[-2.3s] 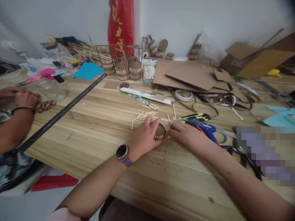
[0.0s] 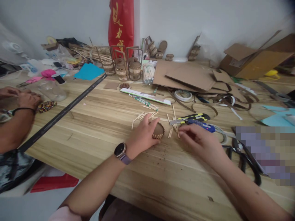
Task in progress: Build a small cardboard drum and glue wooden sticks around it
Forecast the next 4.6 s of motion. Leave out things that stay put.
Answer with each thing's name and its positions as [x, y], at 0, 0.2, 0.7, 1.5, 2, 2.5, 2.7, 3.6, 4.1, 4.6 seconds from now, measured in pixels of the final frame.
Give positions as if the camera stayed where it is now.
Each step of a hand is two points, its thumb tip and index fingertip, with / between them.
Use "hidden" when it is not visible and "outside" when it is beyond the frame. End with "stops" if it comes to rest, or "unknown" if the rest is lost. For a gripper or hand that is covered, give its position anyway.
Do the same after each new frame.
blue hot glue gun: [206, 128] [206, 128] [206, 130] [196, 138] [190, 142] [187, 142] [187, 142] [187, 142] [201, 131] [202, 129]
right hand: [181, 132]/[178, 133] [200, 132]/[204, 135] [201, 136]/[209, 143] [188, 146]/[187, 149] [183, 147]/[182, 151] [181, 147]/[180, 150] [181, 147]/[179, 149] [181, 146]/[179, 148] [193, 133]/[195, 145] [206, 132]/[206, 135]

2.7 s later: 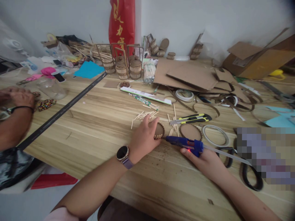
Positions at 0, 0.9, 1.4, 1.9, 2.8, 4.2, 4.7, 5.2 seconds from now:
blue hot glue gun: [188, 144] [188, 144] [203, 133] [203, 130] stops
short wooden stick: hidden hidden hidden hidden [172, 137] [164, 138] stops
right hand: [181, 149]/[179, 150] [181, 147]/[179, 149] [194, 134]/[196, 146] [207, 133]/[208, 136] [173, 139]/[171, 139] [165, 139]/[163, 141] [165, 139]/[163, 142] [165, 139]/[162, 139]

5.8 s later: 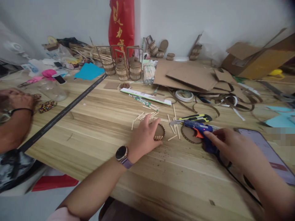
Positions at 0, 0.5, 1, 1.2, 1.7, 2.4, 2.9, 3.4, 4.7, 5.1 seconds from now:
blue hot glue gun: [203, 131] [204, 130] [203, 133] [194, 140] [188, 143] [186, 143] [186, 144] [186, 144] [201, 134] [202, 134]
right hand: [203, 133]/[210, 138] [200, 135]/[208, 143] [194, 141]/[192, 144] [184, 146]/[188, 152] [180, 149]/[178, 149] [179, 148]/[175, 146] [179, 148]/[175, 146] [179, 148]/[175, 147] [189, 137]/[195, 147] unknown

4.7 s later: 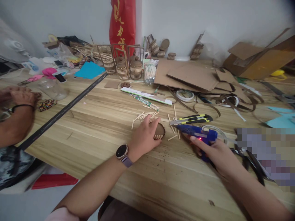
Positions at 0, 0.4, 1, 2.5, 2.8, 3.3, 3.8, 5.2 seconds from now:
short wooden stick: [172, 138] [172, 138] [171, 139] [164, 139] [164, 138] [164, 138] [163, 138] hidden

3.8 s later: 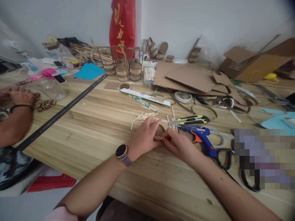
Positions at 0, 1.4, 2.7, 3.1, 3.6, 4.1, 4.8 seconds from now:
blue hot glue gun: [201, 133] hidden [188, 144] [188, 144] [188, 143] [202, 130] [200, 131]

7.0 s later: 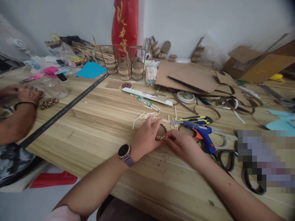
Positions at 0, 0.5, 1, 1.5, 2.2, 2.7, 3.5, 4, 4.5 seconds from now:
blue hot glue gun: [203, 132] [203, 132] [203, 132] [204, 130] [210, 127] [196, 140] [189, 143] stops
right hand: [167, 138]/[165, 141] [166, 138]/[164, 141] [167, 138]/[164, 134] [200, 133]/[207, 139] [202, 134]/[206, 136] [185, 145]/[194, 153] [182, 148]/[179, 149] stops

